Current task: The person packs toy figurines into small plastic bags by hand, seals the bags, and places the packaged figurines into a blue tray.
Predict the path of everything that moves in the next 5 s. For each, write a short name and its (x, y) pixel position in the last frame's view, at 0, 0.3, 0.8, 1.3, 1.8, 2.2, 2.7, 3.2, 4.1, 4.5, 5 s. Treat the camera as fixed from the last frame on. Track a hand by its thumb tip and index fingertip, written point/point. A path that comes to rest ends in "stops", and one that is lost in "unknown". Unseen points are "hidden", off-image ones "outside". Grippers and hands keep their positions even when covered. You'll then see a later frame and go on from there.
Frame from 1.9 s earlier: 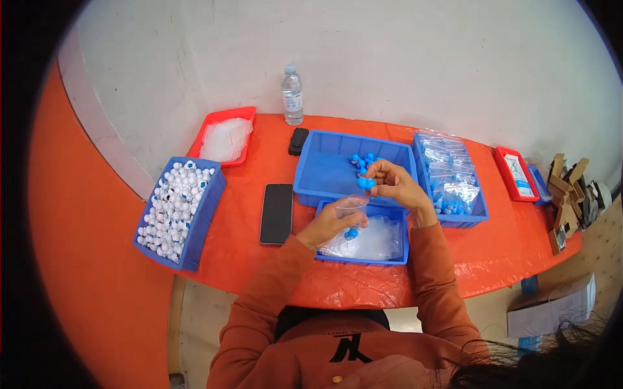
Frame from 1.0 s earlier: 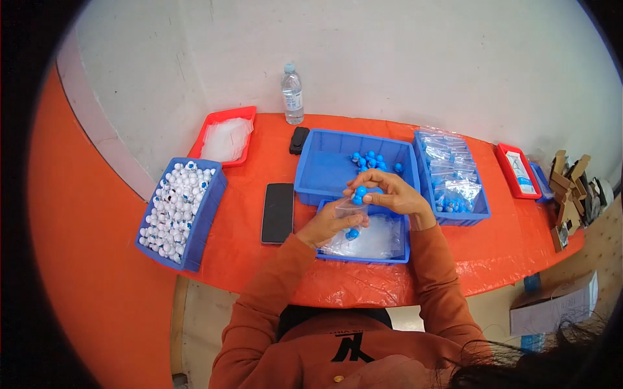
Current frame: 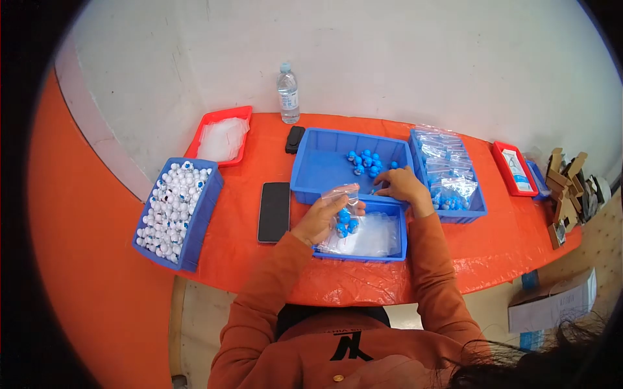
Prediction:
small clear zip bag: (344, 210) (346, 213) (348, 217) (349, 217) (346, 213) (349, 185) (342, 184) (337, 182) (333, 178) (350, 195) (340, 184)
blue and white toy figurine: hidden hidden (366, 183) (350, 203) (348, 191) (346, 183) (335, 184) hidden hidden hidden hidden
left hand: (349, 199)/(357, 188) (352, 203)/(357, 188) (358, 223)/(360, 197) (359, 225)/(361, 198) (349, 217)/(358, 192) (350, 213)/(355, 189) (341, 200)/(344, 185) (341, 201)/(339, 187) (342, 205)/(342, 190) (353, 217)/(354, 198) (337, 194)/(340, 185)
right hand: (382, 193)/(379, 184) (377, 195)/(373, 187) (372, 190)/(366, 179) (359, 211)/(350, 198) (359, 200)/(359, 193) (363, 173)/(364, 169) (354, 173)/(353, 167) (345, 187)/(345, 179) (348, 194)/(349, 185) (346, 182)/(350, 181) (350, 174)/(354, 170)

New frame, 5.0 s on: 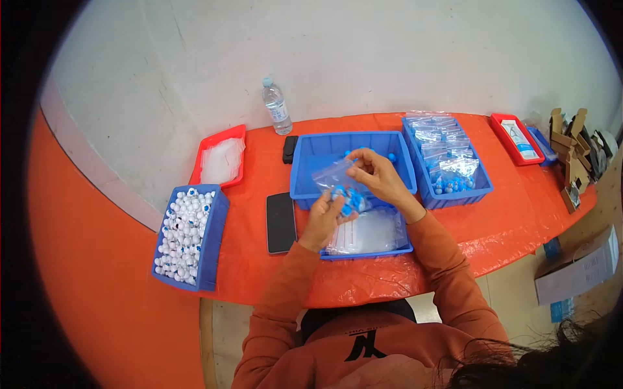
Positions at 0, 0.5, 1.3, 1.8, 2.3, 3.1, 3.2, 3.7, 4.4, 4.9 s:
small clear zip bag: (341, 187) (329, 176) (336, 182) (332, 182) (356, 193) (349, 193) (344, 191) (354, 201) (353, 205) (477, 160)
left hand: (339, 197)/(342, 187) (333, 194)/(335, 181) (343, 200)/(343, 195) (344, 204)/(344, 198) (358, 216)/(357, 203) (347, 202)/(349, 190) (342, 198)/(345, 186) (343, 203)/(333, 185) (339, 205)/(338, 202) (337, 203)/(336, 201)
right hand: (347, 175)/(351, 170) (349, 193)/(349, 181) (347, 185)/(347, 178) (354, 204)/(349, 182) (351, 182)/(352, 176) (354, 178)/(356, 176) (360, 176)/(362, 176) (364, 192)/(365, 187) (359, 192)/(359, 188) (495, 144)/(494, 144)

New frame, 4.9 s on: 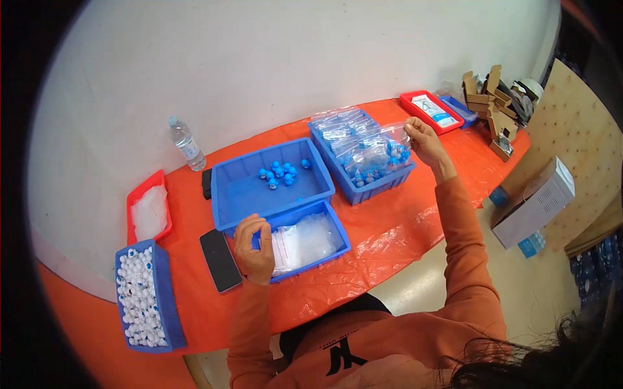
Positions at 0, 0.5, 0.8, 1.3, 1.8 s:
small clear zip bag: (395, 145) (397, 152) (395, 150) (391, 153) (391, 160)
right hand: (410, 125)/(408, 125) (401, 134)/(400, 137) (398, 131)/(396, 135) (398, 149)/(397, 149) (395, 168)/(397, 167)

